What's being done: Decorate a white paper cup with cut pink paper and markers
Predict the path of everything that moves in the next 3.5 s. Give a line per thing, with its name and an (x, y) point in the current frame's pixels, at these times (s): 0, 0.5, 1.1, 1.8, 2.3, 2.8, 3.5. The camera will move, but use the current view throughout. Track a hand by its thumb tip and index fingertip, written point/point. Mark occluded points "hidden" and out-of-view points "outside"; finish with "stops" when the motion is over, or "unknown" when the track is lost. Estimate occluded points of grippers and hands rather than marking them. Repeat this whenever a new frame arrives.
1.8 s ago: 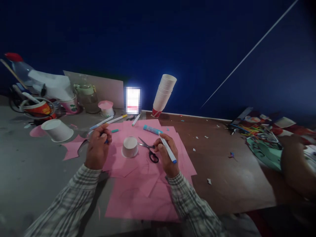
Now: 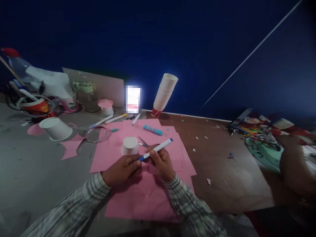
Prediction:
small white paper cup: (130, 145) (130, 145) (130, 145) (131, 147) (131, 147) (132, 148) (135, 153)
white marker with blue end: (158, 148) (158, 150) (166, 138) (140, 127) stops
blue marker cap: (142, 159) (142, 161) (169, 153) (140, 136) stops
left hand: (144, 161)/(141, 170) (144, 160)/(143, 171) (115, 148)/(118, 131) (132, 158)/(131, 141) (134, 158)/(132, 144) (134, 158)/(133, 144) (138, 166)/(136, 148)
right hand: (151, 150)/(146, 153) (150, 153)/(144, 158) (163, 135)/(164, 145) (156, 129)/(154, 124) (158, 131)/(157, 131) (158, 138)/(157, 137) (139, 131)/(135, 129)

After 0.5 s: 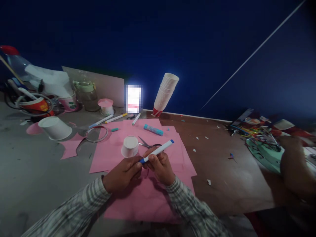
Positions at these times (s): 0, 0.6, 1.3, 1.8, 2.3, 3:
small white paper cup: (130, 146) (130, 146) (131, 147) (131, 147) (132, 148) (135, 153)
white marker with blue end: (159, 150) (167, 138) (140, 127) stops
blue marker cap: (143, 161) (170, 153) (140, 136) stops
left hand: (144, 161)/(143, 171) (115, 148)/(119, 130) (132, 158)/(131, 141) (134, 158)/(132, 144) (134, 158)/(133, 144) (138, 166)/(136, 148)
right hand: (150, 154)/(145, 158) (164, 136)/(165, 145) (156, 128)/(155, 124) (159, 130)/(158, 131) (159, 138)/(157, 137) (139, 131)/(135, 129)

